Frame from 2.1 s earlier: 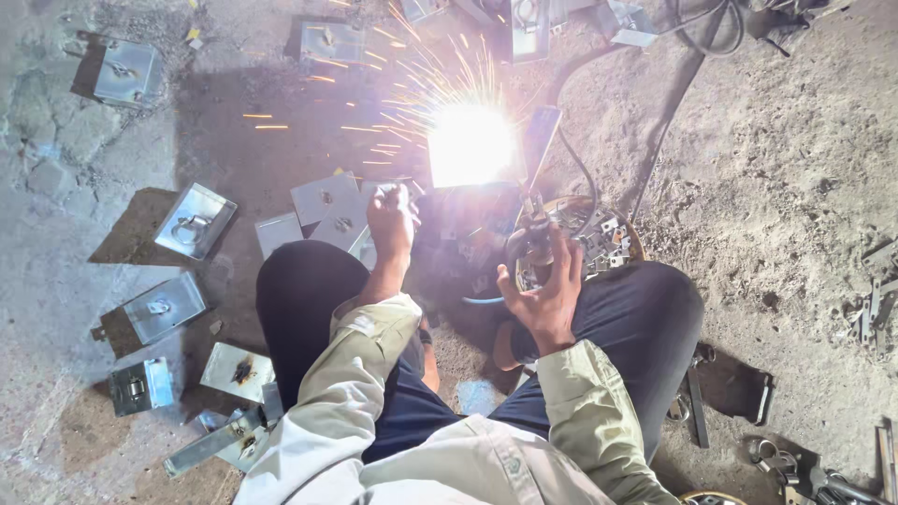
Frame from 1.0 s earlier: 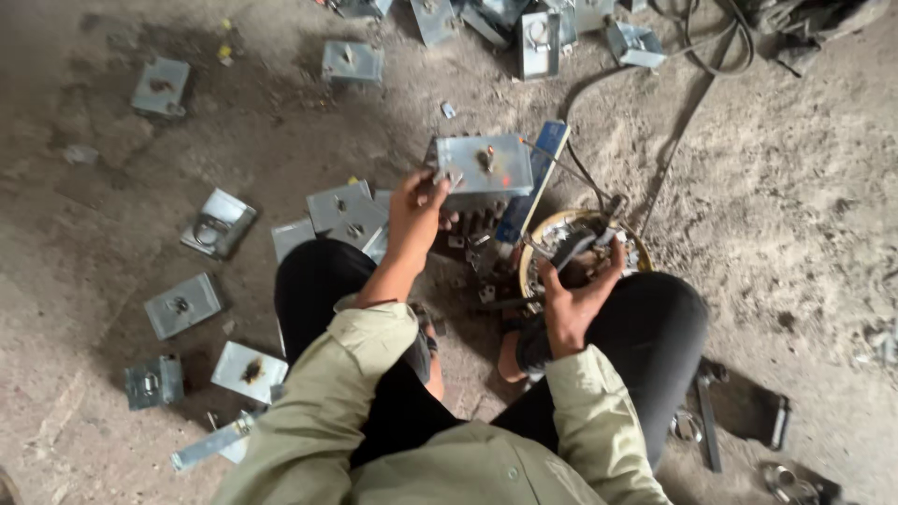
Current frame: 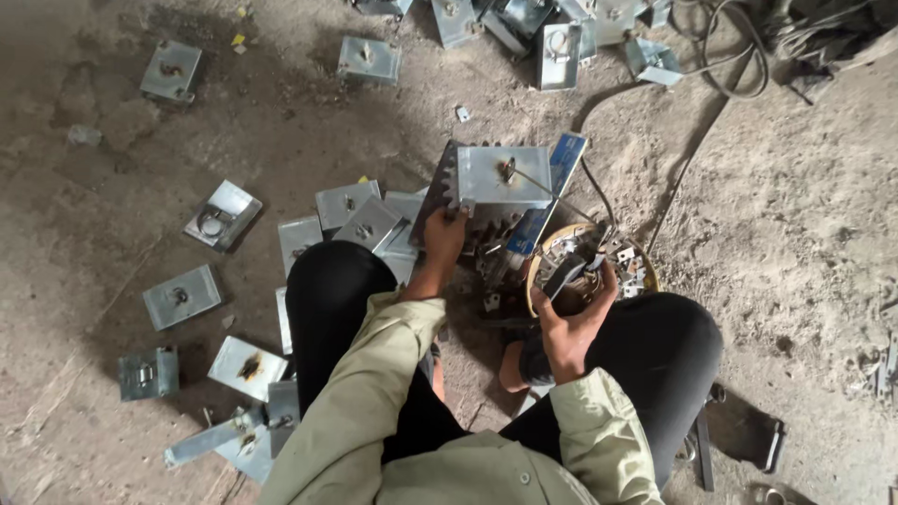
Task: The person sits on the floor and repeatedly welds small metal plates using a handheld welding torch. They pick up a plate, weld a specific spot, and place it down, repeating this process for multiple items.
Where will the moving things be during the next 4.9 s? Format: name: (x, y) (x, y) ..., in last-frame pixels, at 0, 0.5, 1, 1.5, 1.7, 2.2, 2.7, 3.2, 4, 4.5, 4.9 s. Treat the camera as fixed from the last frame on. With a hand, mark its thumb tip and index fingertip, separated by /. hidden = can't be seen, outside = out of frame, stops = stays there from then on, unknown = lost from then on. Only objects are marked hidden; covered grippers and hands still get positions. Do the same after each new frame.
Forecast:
welding electrode holder: (575, 269) (563, 291) (538, 285) (535, 285) (537, 285) (541, 282) (566, 278) (590, 275) (608, 270) (584, 266) (552, 266)
galvanized metal lock box: (504, 175) (504, 175) (504, 175) (504, 175) (504, 175) (504, 175) (504, 175) (504, 175) (492, 207) (471, 172) (472, 164)
small metal tab with hole: (464, 209) (469, 208) (469, 208) (468, 207) (470, 209) (470, 206) (471, 203) (471, 201) (515, 237) (504, 193) (510, 185)
left hand: (465, 210)/(457, 219) (463, 209)/(461, 213) (463, 209)/(460, 215) (462, 210)/(460, 215) (462, 211)/(462, 216) (460, 210)/(460, 215) (460, 206)/(460, 212) (455, 201)/(452, 206) (451, 224)/(466, 220) (441, 192)/(443, 186) (456, 202)/(445, 174)
right hand: (537, 292)/(603, 260) (522, 318)/(589, 285) (508, 312)/(571, 275) (507, 311)/(570, 274) (506, 311)/(565, 274) (510, 306)/(566, 269) (509, 306)/(565, 268) (550, 291)/(621, 269) (569, 282)/(633, 271) (539, 299)/(609, 264) (527, 301)/(574, 255)

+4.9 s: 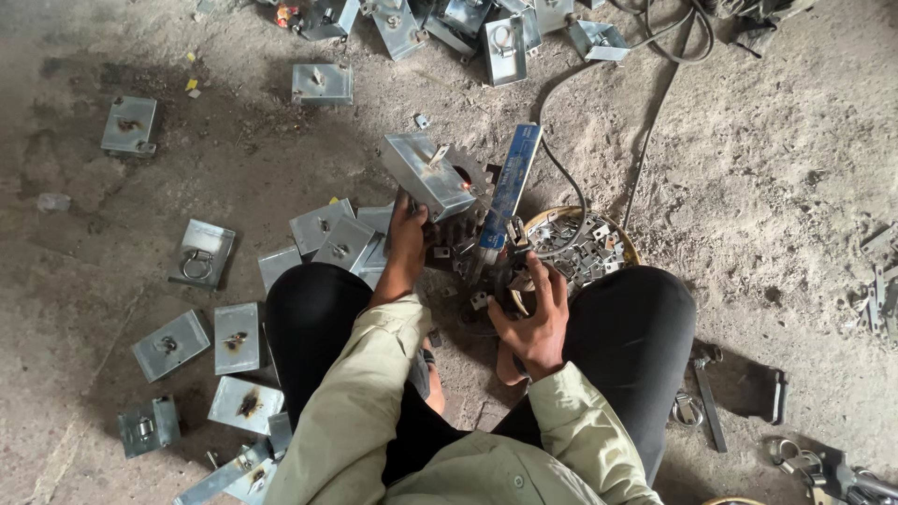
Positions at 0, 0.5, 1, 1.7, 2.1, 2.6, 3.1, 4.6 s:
welding electrode holder: (514, 267) (511, 271) (511, 279) (539, 260) (560, 251) (575, 242) (566, 237) (566, 253)
galvanized metal lock box: (429, 174) (427, 174) (431, 171) (433, 173) (432, 170) (449, 171) stops
small metal tab with hole: (471, 189) hidden hidden hidden (475, 149) (478, 135) stops
left hand: (423, 212)/(409, 186) (426, 208)/(418, 191) (422, 208)/(421, 197) (424, 211)/(421, 206) (448, 209)/(452, 204) (429, 252)/(420, 248) (435, 255)/(438, 241) (415, 209)/(408, 207)
right hand: (495, 304)/(532, 253) (491, 301)/(528, 252) (493, 299)/(529, 249) (506, 281)/(566, 246) (525, 275)/(590, 244) (535, 262)/(603, 242) (528, 256)/(595, 234) (532, 280)/(592, 246)

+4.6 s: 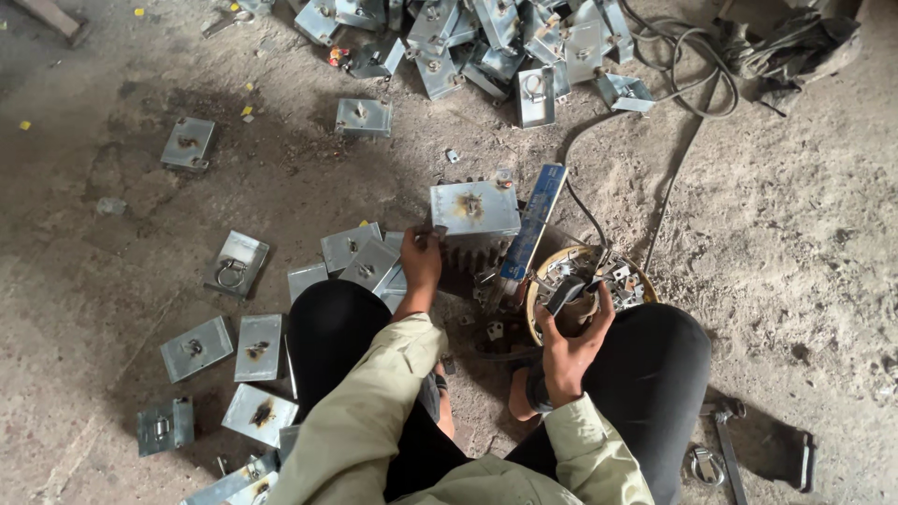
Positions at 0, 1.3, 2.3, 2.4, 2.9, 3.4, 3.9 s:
welding electrode holder: (575, 286) (535, 274) (507, 282) (507, 281) (504, 286) stops
left hand: (435, 232)/(429, 230) (426, 231)/(419, 229) (435, 233)/(434, 237) (436, 235)/(437, 239) stops
right hand: (540, 309)/(601, 283) (502, 305)/(560, 272) (485, 319)/(535, 278) (483, 319)/(533, 278) (480, 322)/(524, 286) (477, 318)/(521, 278) (477, 324)/(515, 282)

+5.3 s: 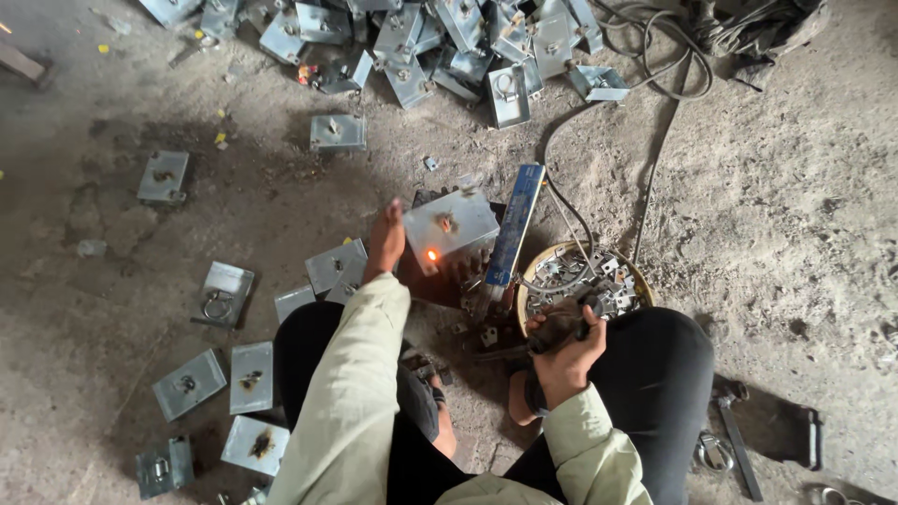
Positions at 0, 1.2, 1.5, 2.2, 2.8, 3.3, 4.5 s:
welding electrode holder: (572, 317) (511, 292) (507, 293) (505, 299) (503, 303) (559, 292) (549, 302)
galvanized metal lock box: (450, 227) (428, 210) (427, 214) (426, 208) (419, 214) (420, 226) hidden
small metal tab with hole: (432, 267) (473, 229) (473, 232) hidden hidden (467, 248) hidden
left hand: (398, 204)/(398, 202) (421, 239)/(425, 237) (421, 245)/(425, 242) (420, 245)/(421, 239) (418, 249)/(418, 243) (417, 258)/(412, 242) (261, 437)/(243, 431)
right hand: (590, 309)/(563, 304) (496, 322)/(541, 274) (492, 321)/(530, 273) (490, 323)/(526, 270) (483, 323)/(522, 273) (525, 303)/(576, 282) (542, 296)/(557, 283)

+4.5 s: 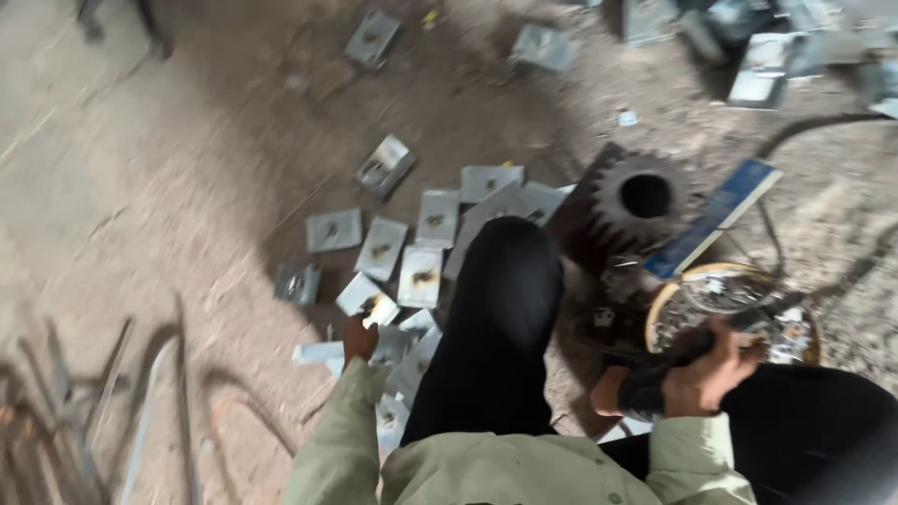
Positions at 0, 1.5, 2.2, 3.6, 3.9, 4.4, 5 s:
welding electrode holder: (723, 334) (742, 324) (855, 372) (812, 345) (809, 342) (795, 330) (803, 325)
galvanized metal lock box: (382, 248) (361, 231) (630, 172) (647, 181) stops
left hand: (379, 314)/(367, 302) (374, 270)/(369, 273) (566, 216)/(562, 154) (611, 303)/(601, 284) (618, 308)/(605, 294) (585, 284)/(580, 273) (573, 275)/(584, 259)
right hand: (718, 323)/(743, 318) (755, 321)/(758, 309) (840, 375)/(864, 365) (869, 356)/(795, 335) (868, 345)/(794, 325) (852, 338)/(782, 319) (857, 334)/(787, 313)

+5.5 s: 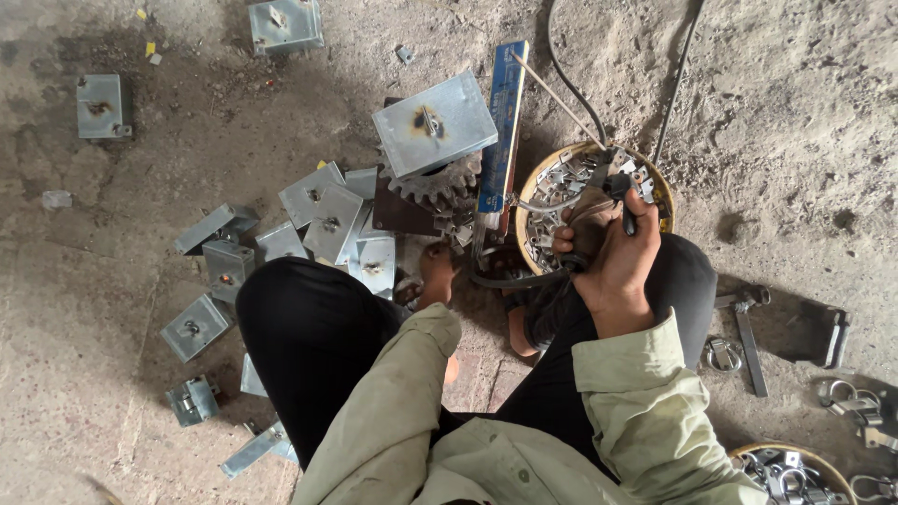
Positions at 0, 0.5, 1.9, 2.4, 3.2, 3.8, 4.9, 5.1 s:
welding electrode holder: (600, 208) (597, 202) (518, 220) (533, 221) (490, 252) (482, 255) stops
small metal tab with hole: hidden hidden (386, 194) (407, 181) (412, 183) (414, 185) (423, 183) (422, 182)
left hand: (447, 239)/(446, 241) (408, 235)/(406, 234) (364, 189)/(362, 187) (401, 184)/(393, 182) (407, 192)/(415, 198) (408, 192)/(414, 197) (413, 187)/(418, 194) (413, 187)/(418, 191)
right hand: (636, 192)/(586, 201) (589, 210)/(595, 196) (491, 249)/(530, 188) (493, 252)/(553, 193) (465, 285)/(516, 229) (463, 287)/(506, 229) stops

